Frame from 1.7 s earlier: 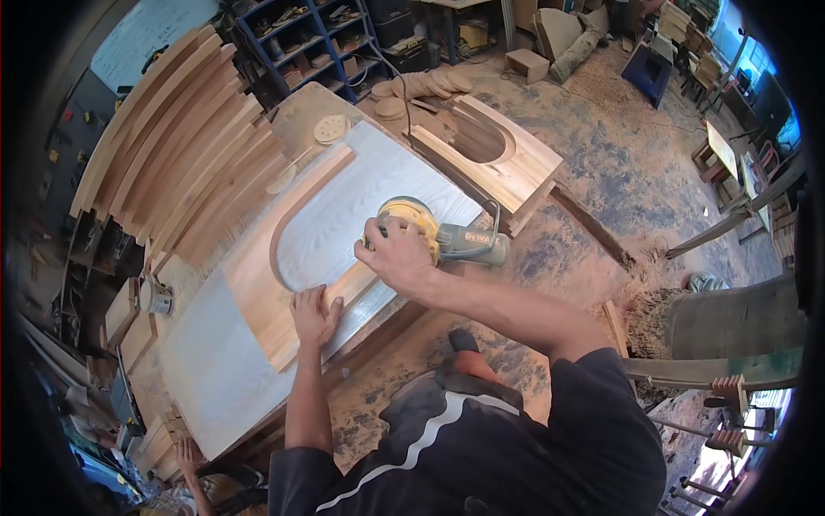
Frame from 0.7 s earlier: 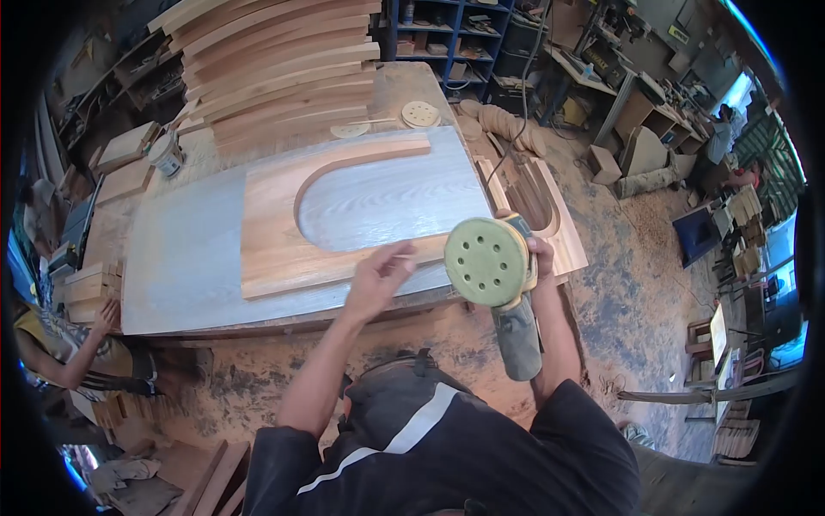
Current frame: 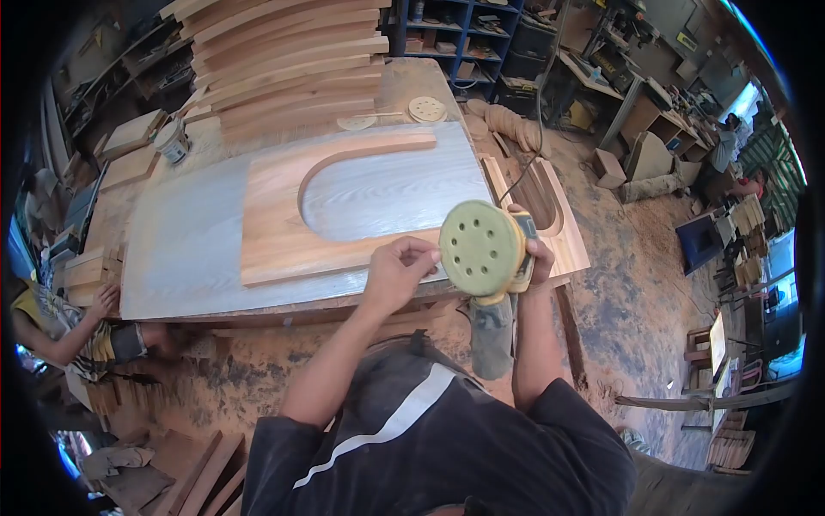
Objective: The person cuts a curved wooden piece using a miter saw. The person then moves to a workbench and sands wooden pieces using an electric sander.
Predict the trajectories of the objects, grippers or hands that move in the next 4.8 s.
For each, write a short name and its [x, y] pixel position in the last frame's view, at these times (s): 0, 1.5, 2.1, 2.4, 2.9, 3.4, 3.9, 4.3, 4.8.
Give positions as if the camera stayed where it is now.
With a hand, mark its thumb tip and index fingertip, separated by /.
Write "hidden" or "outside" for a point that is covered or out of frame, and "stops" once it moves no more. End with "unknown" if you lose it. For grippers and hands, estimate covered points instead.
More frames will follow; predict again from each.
yellow electric orbital sander: [490, 261] [431, 219] [413, 222] [431, 229] [463, 239] [444, 232] [454, 238] [429, 230] [367, 244]
left hand: [437, 256]/[433, 252] [263, 238]/[243, 233] stops
right hand: [531, 241]/[511, 207] [424, 205]/[432, 176] [404, 216]/[406, 186] [423, 216]/[431, 186] [455, 220]/[468, 192] [435, 219]/[445, 188] [446, 221]/[457, 193] [420, 213]/[429, 184] [355, 230]/[355, 198]

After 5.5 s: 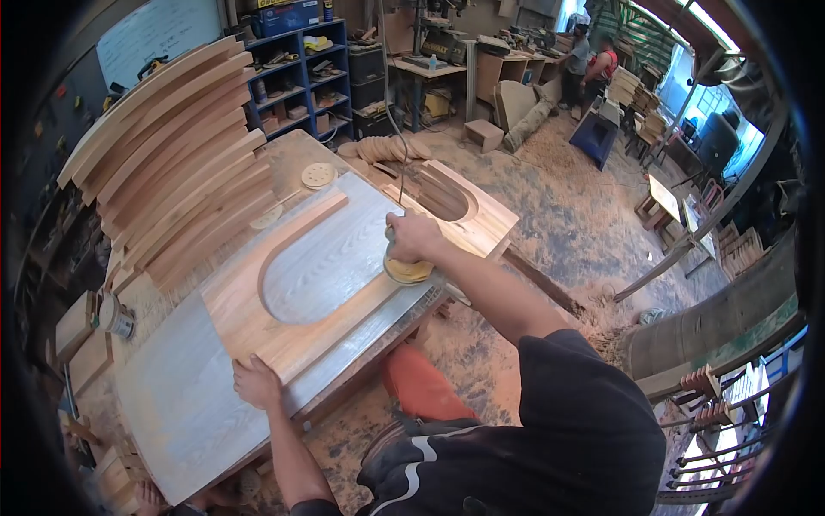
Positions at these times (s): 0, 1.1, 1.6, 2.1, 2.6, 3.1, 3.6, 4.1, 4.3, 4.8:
yellow electric orbital sander: [409, 261] [399, 262] [342, 301] [356, 286] [396, 262] [302, 323] [280, 333] [289, 353] [281, 335] [296, 359]
U-shaped wooden panel: [246, 312] [245, 312] [246, 311] [247, 314] [249, 320] [249, 324] stops
right hand: [398, 250]/[392, 224] [385, 252]/[381, 225] [327, 294]/[317, 269] [339, 274]/[333, 252] [380, 247]/[378, 224] [288, 315]/[274, 297] [268, 334]/[250, 312] [279, 351]/[261, 334] [271, 337]/[253, 316] [287, 357]/[267, 337]

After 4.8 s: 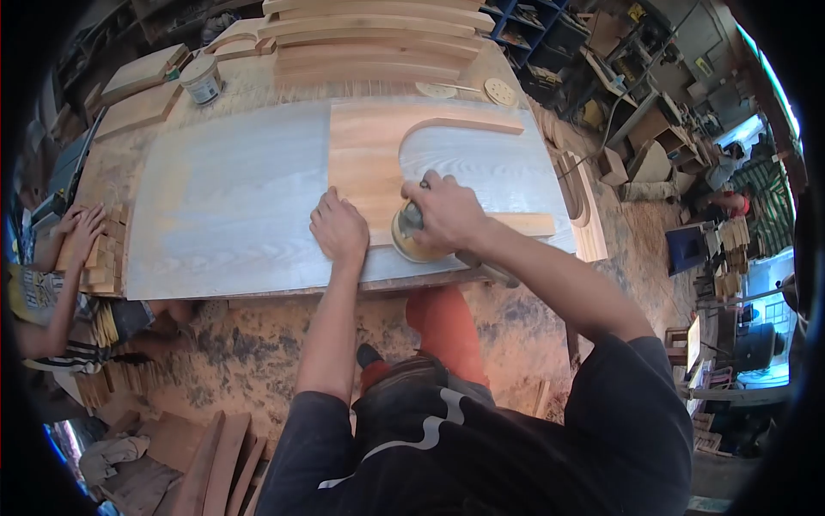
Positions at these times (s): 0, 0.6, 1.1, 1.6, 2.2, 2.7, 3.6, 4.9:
yellow electric orbital sander: [425, 236] [471, 234] [431, 197] [419, 183] [405, 158] [407, 144] [401, 151] [411, 144]
U-shaped wooden panel: [371, 170] [370, 168] [368, 168] [366, 166] [367, 168] [369, 164] [370, 165] [371, 204]
left hand: [345, 203]/[332, 190] [344, 202]/[332, 189] [344, 202]/[333, 190] [342, 201]/[333, 188] [343, 202]/[335, 190] [345, 202]/[337, 189] [344, 201]/[336, 188] [456, 294]/[455, 254]
right hand: [419, 228]/[410, 195] [461, 230]/[450, 197] [419, 191]/[415, 157] [407, 172]/[401, 139] [392, 143]/[390, 115] [397, 121]/[394, 98] [388, 136]/[380, 113] [401, 120]/[395, 96]

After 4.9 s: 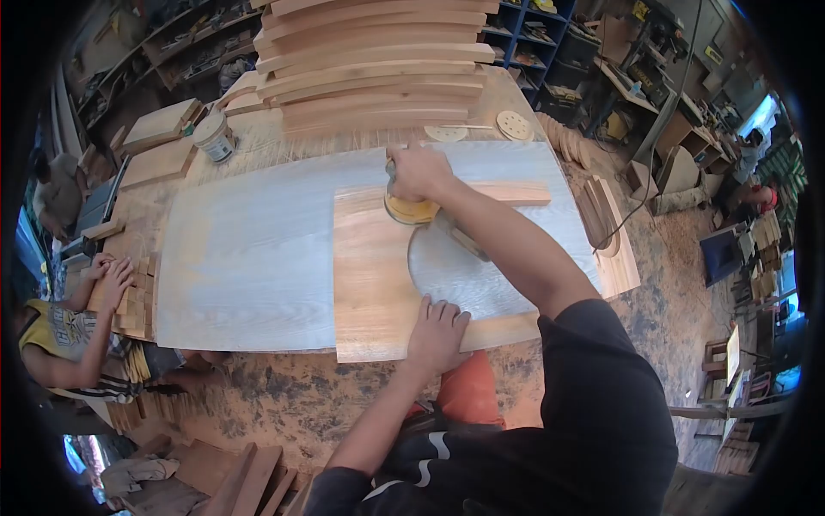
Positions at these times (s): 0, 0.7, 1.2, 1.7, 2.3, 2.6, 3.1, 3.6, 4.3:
yellow electric orbital sander: [415, 204] [399, 191] [410, 194] [403, 182] [460, 171] [509, 171] [514, 176] [531, 162] [538, 168]
U-shaped wooden panel: [380, 267] [379, 266] [381, 263] [379, 263] [382, 258] [382, 257] [381, 256] [385, 249] [386, 248]
left hand: [469, 353]/[466, 314] [469, 350]/[467, 313] [472, 348]/[468, 312] [471, 347]/[468, 310] [474, 345]/[470, 310] [476, 342]/[471, 309] [477, 343]/[471, 307] [478, 338]/[472, 305] [480, 335]/[473, 302]
right hand: [402, 180]/[395, 153] [387, 177]/[381, 148] [394, 178]/[388, 153] [385, 175]/[378, 150] [450, 153]/[447, 128] [498, 152]/[501, 128] [507, 156]/[508, 134] [525, 144]/[526, 124] [531, 151]/[533, 127]

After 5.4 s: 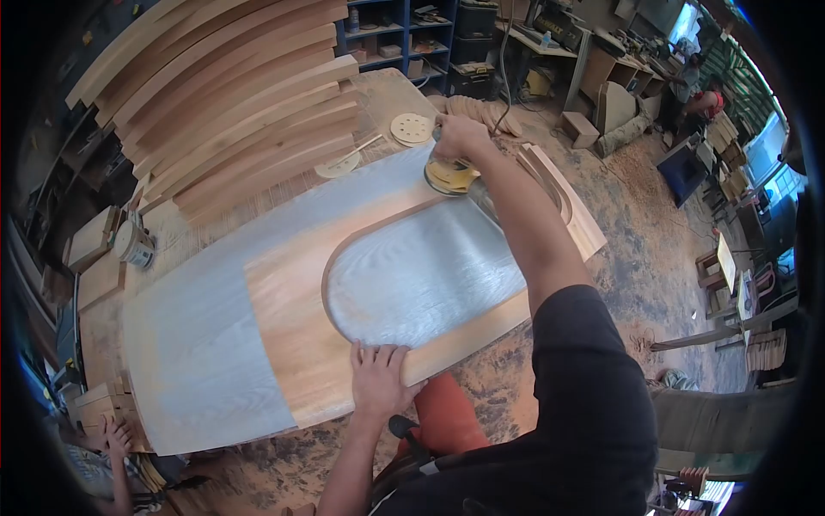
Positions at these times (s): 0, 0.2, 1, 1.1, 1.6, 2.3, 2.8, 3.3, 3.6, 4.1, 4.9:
yellow electric orbital sander: [454, 170] [436, 179] [427, 177] [411, 180] [341, 203] [423, 178] [365, 195] [326, 214] [367, 196] [409, 186] [388, 187]
U-shaped wooden panel: [298, 321] [297, 316] [303, 305] [302, 304] [300, 312] [302, 308] stops
right hand: [443, 152]/[440, 128] [425, 159]/[424, 138] [415, 155]/[421, 136] [400, 161]/[405, 139] [325, 187]/[325, 167] [413, 160]/[418, 133] [352, 181]/[355, 160] [307, 197]/[311, 178] [354, 181]/[357, 163] [395, 165]/[404, 146] [375, 168]/[380, 148]

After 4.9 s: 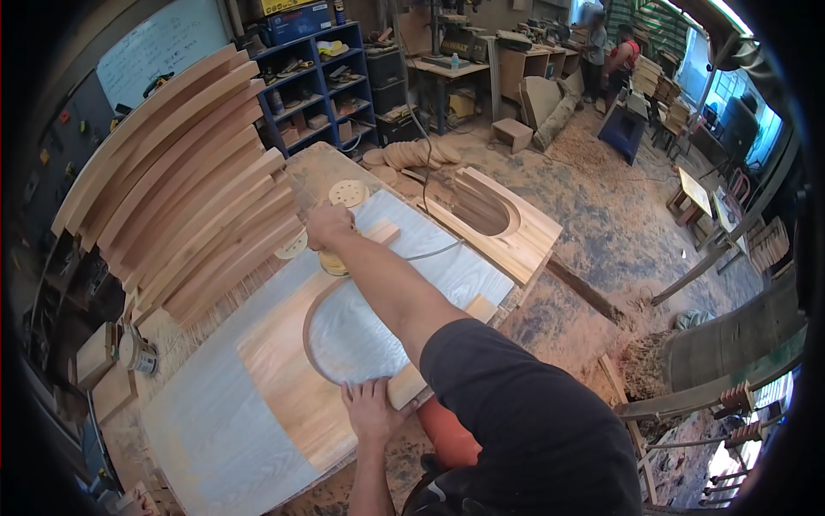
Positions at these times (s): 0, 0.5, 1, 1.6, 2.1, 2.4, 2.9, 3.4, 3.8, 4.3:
yellow electric orbital sander: [334, 253] [315, 266] [279, 312] [338, 244] [286, 323] [265, 306] [297, 361] [360, 409] [452, 363] [544, 273]
U-shaped wooden panel: [287, 366] [287, 365] [288, 383] [283, 383] [280, 389] [278, 391] [282, 402] [289, 405] [290, 386] [298, 390]
left hand: [417, 403]/[385, 378] [417, 403]/[384, 379] [409, 403]/[380, 380] [407, 403]/[382, 376] [406, 403]/[381, 376] [407, 404]/[380, 375] [410, 403]/[389, 378] [423, 461]/[410, 451] [399, 448]/[371, 407] [410, 429]/[384, 384]
right hand: [318, 241]/[318, 222] [298, 256]/[299, 239] [263, 304]/[256, 290] [318, 236]/[312, 210] [267, 318]/[251, 296] [249, 306]/[236, 287] [279, 359]/[259, 342] [353, 412]/[327, 395] [441, 358]/[420, 334] [536, 260]/[528, 231]

